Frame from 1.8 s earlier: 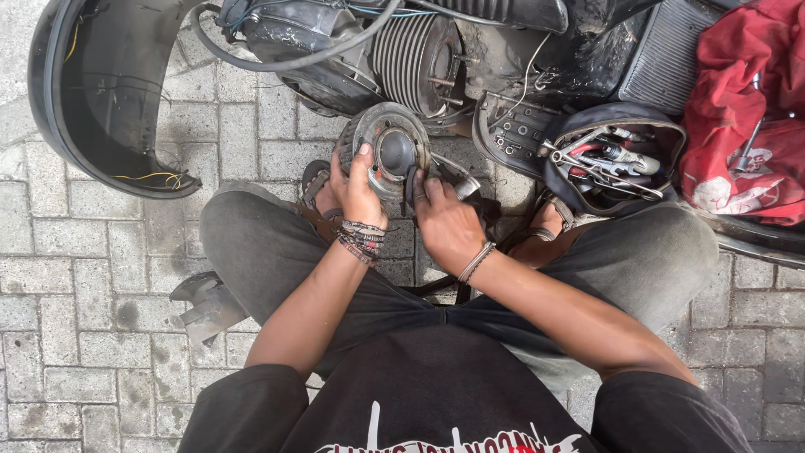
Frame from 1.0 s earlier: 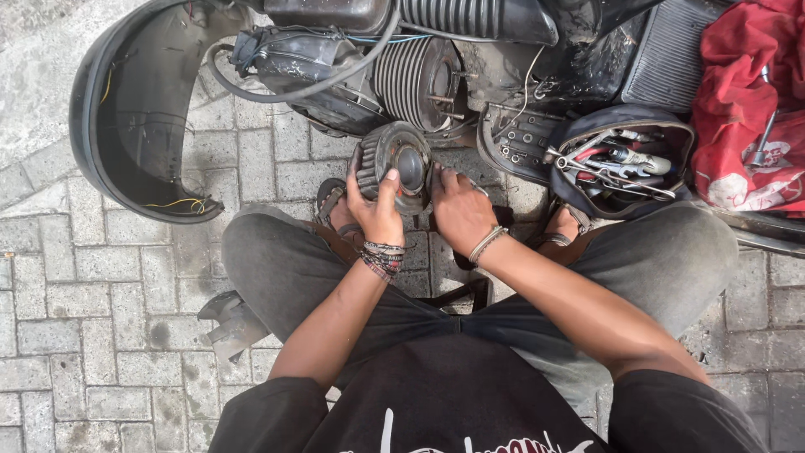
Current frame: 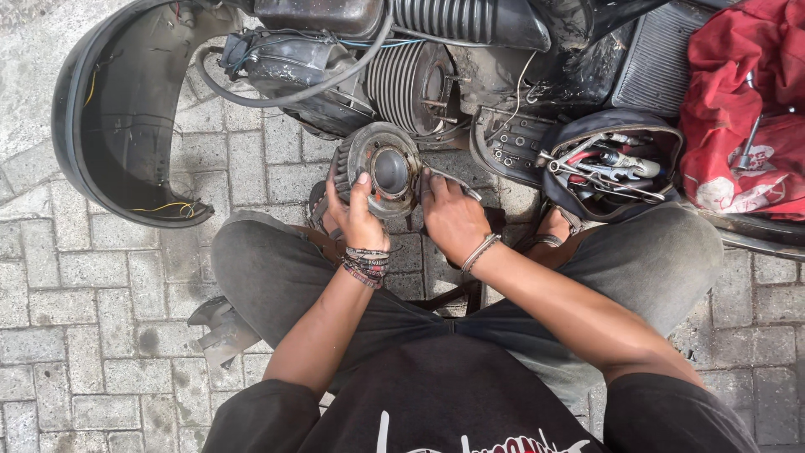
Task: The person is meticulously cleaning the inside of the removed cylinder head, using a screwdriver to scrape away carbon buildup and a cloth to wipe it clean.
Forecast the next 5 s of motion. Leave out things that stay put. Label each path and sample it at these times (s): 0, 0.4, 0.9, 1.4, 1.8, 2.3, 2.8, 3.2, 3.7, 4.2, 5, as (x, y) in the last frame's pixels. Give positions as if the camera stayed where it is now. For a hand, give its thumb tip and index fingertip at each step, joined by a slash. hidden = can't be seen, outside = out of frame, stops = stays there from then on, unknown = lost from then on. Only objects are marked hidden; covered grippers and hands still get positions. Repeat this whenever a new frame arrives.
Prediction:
round finned cylinder head: (380, 170) (391, 175) (378, 171) (391, 173) (398, 178) (410, 175) (419, 177) (407, 186) (404, 185) (402, 181) (425, 183)
black wiping cloth: (484, 226) (468, 231) (450, 236) (463, 235) (486, 227) (481, 226) (457, 245) (467, 247) (468, 255) (466, 243) (467, 256)
left hand: (368, 182)/(340, 164) (361, 180)/(346, 165) (357, 180)/(337, 165) (361, 178)/(349, 160) (376, 183)/(362, 167) (395, 189)/(375, 166) (407, 190)/(392, 168) (379, 184)/(369, 160) (370, 179)/(372, 160) (368, 177)/(369, 160) (407, 187)/(403, 167)
right hand: (434, 215)/(427, 187) (471, 185)/(462, 145) (436, 213)/(426, 182) (451, 191)/(447, 161) (427, 226)/(426, 208) (404, 233)/(404, 224) (413, 228)/(416, 220) (444, 224)/(444, 217) (429, 231)/(426, 228) (439, 213)/(439, 210) (417, 223)/(409, 220)

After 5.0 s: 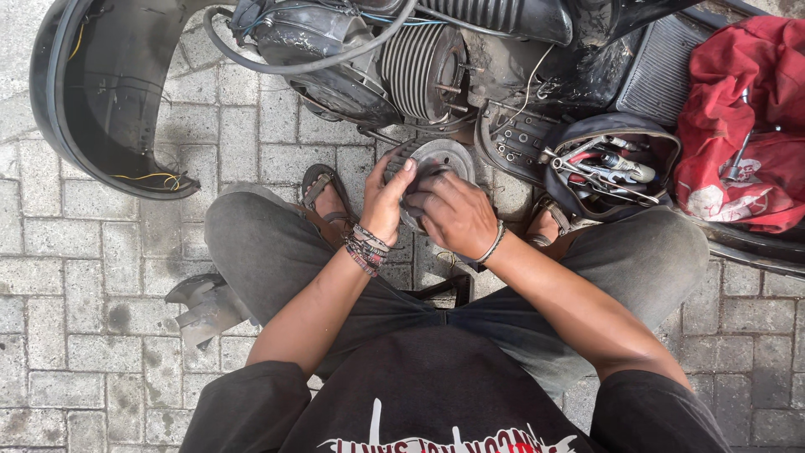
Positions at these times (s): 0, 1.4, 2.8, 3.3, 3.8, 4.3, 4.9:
round finned cylinder head: (434, 169) (416, 179) (494, 170) (532, 154) (536, 148) (532, 153) (497, 139)
black wiping cloth: (463, 249) (469, 238) (485, 227) stops
left hand: (417, 170)/(412, 152) (382, 161)/(388, 147) (477, 152)/(469, 131) (509, 132)/(510, 117) (511, 124)/(516, 113) (508, 128)/(511, 123) (460, 115)/(485, 106)
right hand: (426, 206)/(418, 203) (447, 173)/(438, 162) (582, 199)/(584, 177) (611, 185)/(614, 165) (659, 167)/(663, 152) (659, 185)/(646, 183) (684, 169)/(677, 164)

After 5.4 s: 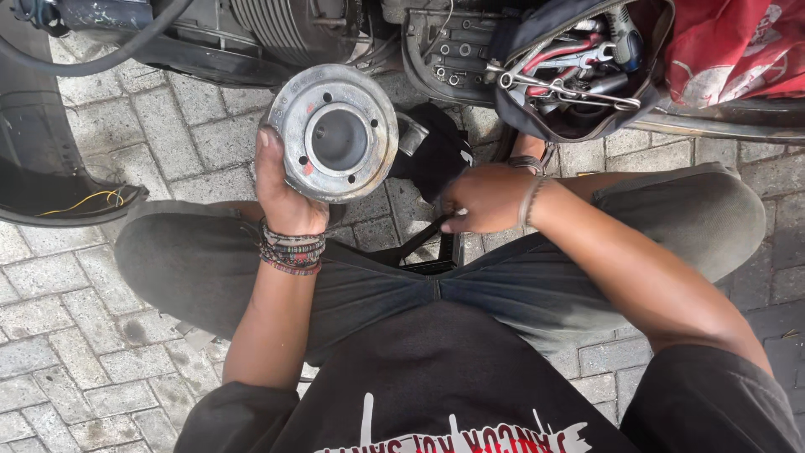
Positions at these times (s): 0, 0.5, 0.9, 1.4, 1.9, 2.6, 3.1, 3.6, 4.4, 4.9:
round finned cylinder head: (333, 133) (339, 193) (342, 183) (379, 184) (449, 202) (439, 135) (442, 97) (446, 101) (441, 103) (439, 105)
black wiping cloth: (431, 148) (400, 159) (433, 207) (460, 166) stops
gray zippered tool pouch: (579, 69) (579, 69) (579, 69) (579, 69) (579, 69) (579, 69) (579, 69) (575, 61) (565, 69) (561, 72)
white-handled tool: (623, 33) (623, 33) (623, 33) (623, 33) (623, 33) (623, 33) (602, 35) (574, 67) stops
left hand: (274, 140)/(287, 108) (332, 170)/(304, 178) (334, 165)/(312, 170) (388, 167)/(365, 161) (461, 192)/(446, 170) (430, 113)/(417, 99) (410, 84)/(406, 63) (412, 88)/(407, 68) (407, 90)/(406, 67) (404, 88)/(401, 70)
right hand: (445, 226)/(455, 219) (407, 180)/(396, 159) (418, 209)/(435, 213) (437, 216)/(437, 200) (579, 112)/(585, 91) (612, 79)/(610, 68) (596, 69)/(610, 39) (660, 62)/(644, 48) (648, 53)/(657, 47) (616, 61)/(625, 52)

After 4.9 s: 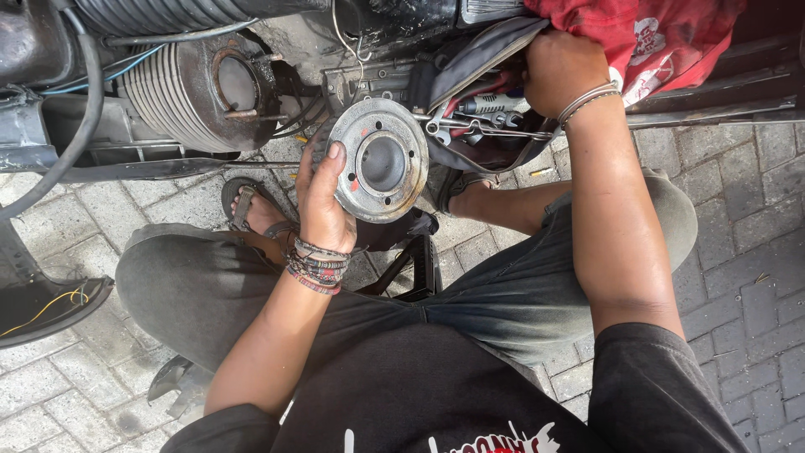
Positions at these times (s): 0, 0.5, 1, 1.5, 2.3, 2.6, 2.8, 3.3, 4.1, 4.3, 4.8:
round finned cylinder head: (376, 161) (376, 157) (371, 160) (373, 166) (370, 173) (373, 173) (372, 170) (371, 172) (374, 176) (387, 163) (396, 157)
left hand: (338, 157)/(334, 135) (334, 152)/(334, 130) (333, 156)/(333, 131) (332, 161)/(333, 137) (332, 170)/(331, 143) (335, 169)/(332, 143) (333, 166)/(332, 140) (330, 169)/(330, 143) (336, 172)/(338, 147) (350, 157)/(349, 130) (359, 148)/(360, 125)
right hand: (538, 79)/(544, 69) (524, 80)/(529, 62) (521, 126)/(519, 81) (521, 81)/(528, 57) (504, 117)/(553, 98) (508, 96)/(542, 67) (493, 136)/(518, 108) (526, 99)/(536, 107) (538, 107)/(533, 104) (543, 97)/(519, 94) (542, 84)/(542, 68)

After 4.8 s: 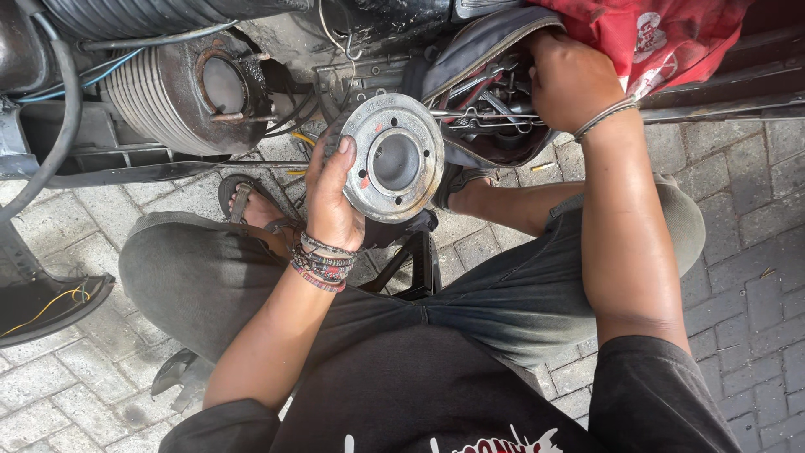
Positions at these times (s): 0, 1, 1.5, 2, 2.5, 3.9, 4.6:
round finned cylinder head: (387, 159) (377, 157) (368, 154) (364, 158) (364, 157) (362, 162) (358, 160)
left hand: (349, 150)/(350, 126) (333, 148)/(338, 123) (320, 148)/(325, 118) (318, 153)/(323, 127) (312, 153)/(320, 126) (314, 156)/(321, 128) (306, 156)/(312, 130)
right hand: (540, 79)/(540, 63) (505, 95)/(512, 89) (490, 64)/(506, 62) (494, 49)/(516, 65) (448, 109)/(444, 96) (458, 132)/(445, 131) (469, 81)/(467, 65)

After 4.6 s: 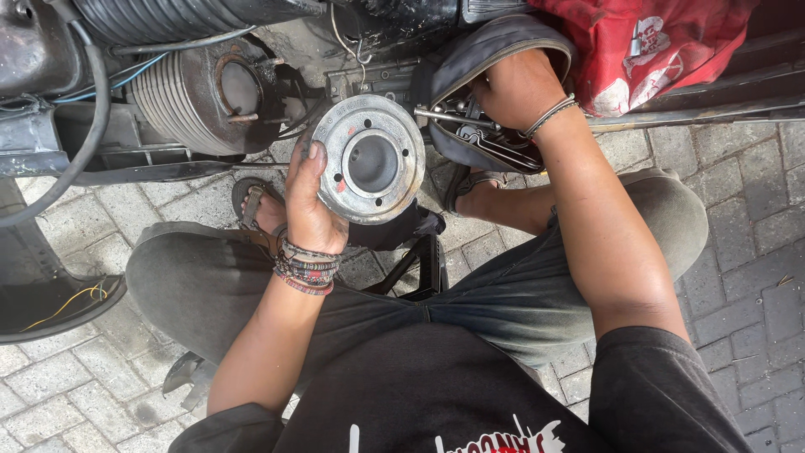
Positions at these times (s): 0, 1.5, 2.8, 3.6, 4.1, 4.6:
round finned cylinder head: (367, 160) (366, 156) (376, 160) (385, 152) (374, 157) (378, 156)
red cloth bag: (648, 48) (648, 48) (648, 48) outside (610, 7) (594, 13)
left hand: (318, 155)/(323, 131) (321, 146)/(322, 128) (328, 156)/(342, 132) (337, 146)/(356, 124) (331, 144)/(336, 126) (330, 144)/(340, 127)
right hand: (477, 85)/(475, 69) (472, 79)/(476, 66) (535, 50)/(544, 43) outside (482, 123)/(480, 111) (549, 83)/(553, 71)

